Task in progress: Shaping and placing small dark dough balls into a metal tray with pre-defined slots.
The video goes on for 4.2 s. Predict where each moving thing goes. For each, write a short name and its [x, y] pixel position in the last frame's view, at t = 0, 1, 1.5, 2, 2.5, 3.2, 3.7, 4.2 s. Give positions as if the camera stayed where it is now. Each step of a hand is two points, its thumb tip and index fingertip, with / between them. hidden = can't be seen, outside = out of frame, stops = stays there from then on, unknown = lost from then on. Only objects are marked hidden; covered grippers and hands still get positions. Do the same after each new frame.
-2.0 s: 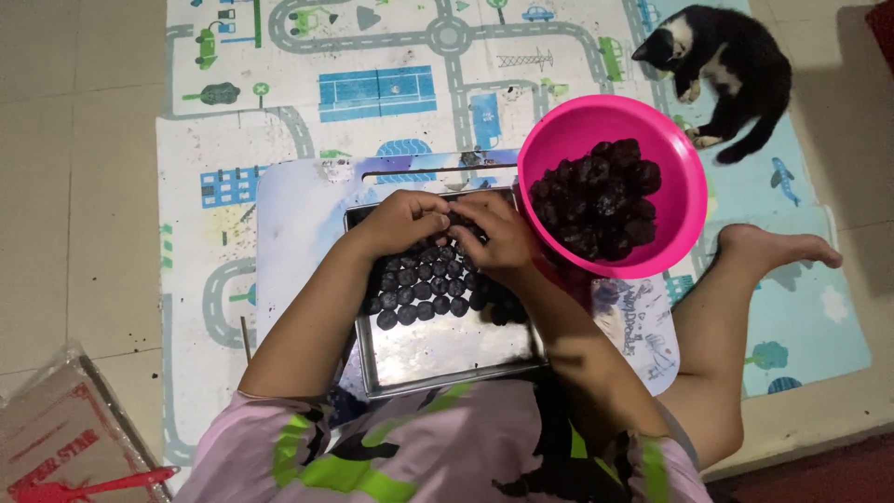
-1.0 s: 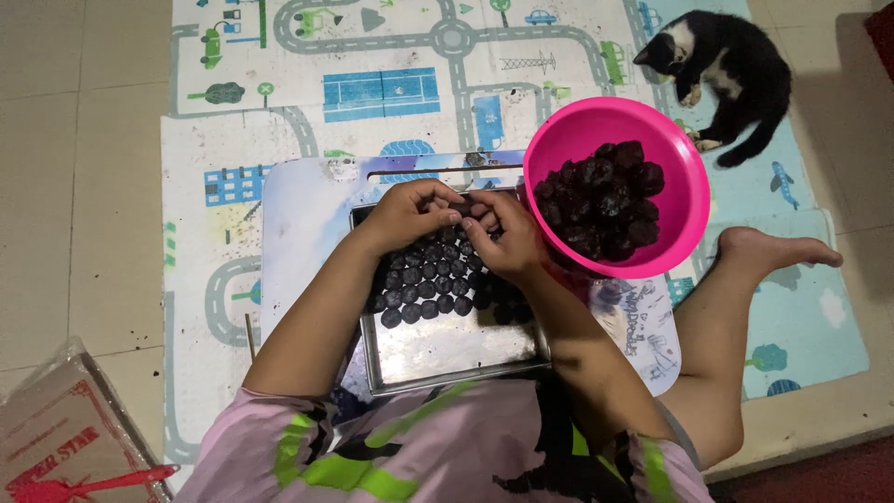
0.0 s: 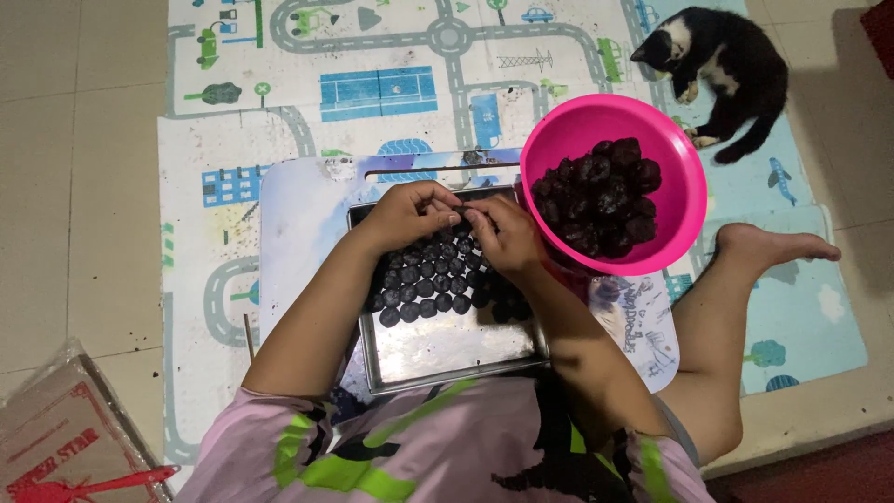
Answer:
left hand: [454, 222]/[453, 206] [452, 217]/[450, 206] [451, 212]/[453, 201] [452, 224]/[453, 193] stops
right hand: [470, 216]/[466, 208] [469, 218]/[470, 210] [461, 224]/[466, 209] [453, 232]/[455, 204] [449, 234]/[449, 207] [454, 228]/[451, 211] [447, 235]/[445, 213] [452, 227]/[448, 213]

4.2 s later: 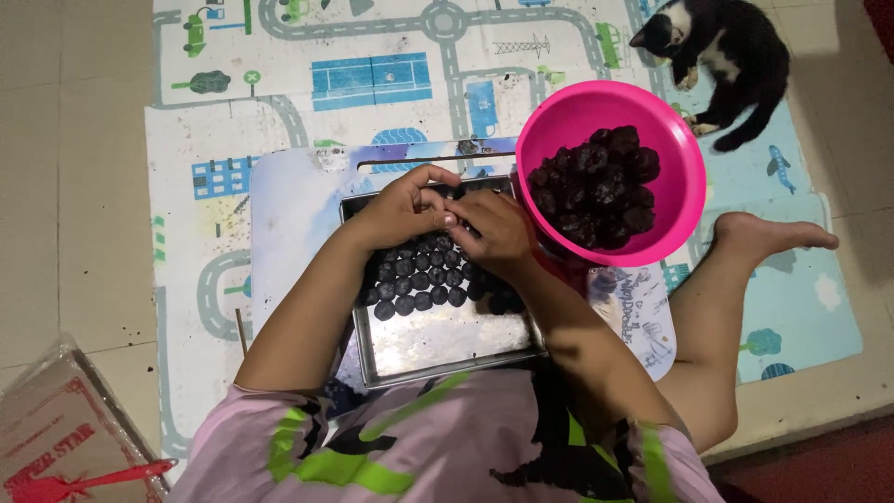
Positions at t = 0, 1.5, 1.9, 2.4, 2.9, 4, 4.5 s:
left hand: [448, 221]/[453, 181] [452, 224]/[453, 224] [449, 220]/[449, 229] [452, 217]/[453, 226] [451, 213]/[451, 223] [454, 223]/[447, 234] [455, 226]/[450, 231]

